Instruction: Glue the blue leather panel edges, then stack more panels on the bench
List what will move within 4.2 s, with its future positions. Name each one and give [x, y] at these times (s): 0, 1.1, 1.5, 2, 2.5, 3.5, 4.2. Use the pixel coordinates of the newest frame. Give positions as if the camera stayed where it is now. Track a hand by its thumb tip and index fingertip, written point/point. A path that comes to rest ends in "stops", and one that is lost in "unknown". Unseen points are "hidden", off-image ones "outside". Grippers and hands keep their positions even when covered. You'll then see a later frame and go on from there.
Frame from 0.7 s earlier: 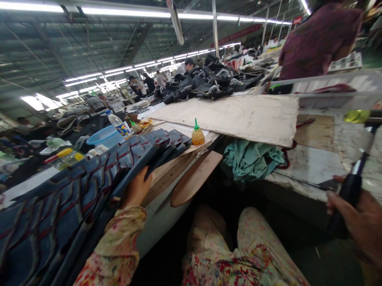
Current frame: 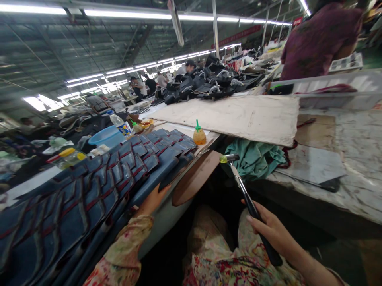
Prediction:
black-handled mallet: [248, 202] [231, 219] [231, 220] [227, 222] [226, 221] [202, 208] hidden
stack of blue leather panels: [98, 197] [96, 196] [97, 196] [88, 198] [90, 200] [84, 209] [77, 207]
left hand: [172, 186]/[166, 174] [170, 182]/[167, 171] [164, 183]/[166, 171] [153, 168]/[153, 166] [164, 176]/[162, 171] [153, 167]/[154, 160] [153, 170]/[153, 161]
right hand: [247, 216]/[242, 202] [234, 237]/[223, 219] [235, 238]/[225, 219] [232, 244]/[221, 223] [229, 243]/[218, 224] [197, 220]/[195, 214] [149, 183]/[152, 178]

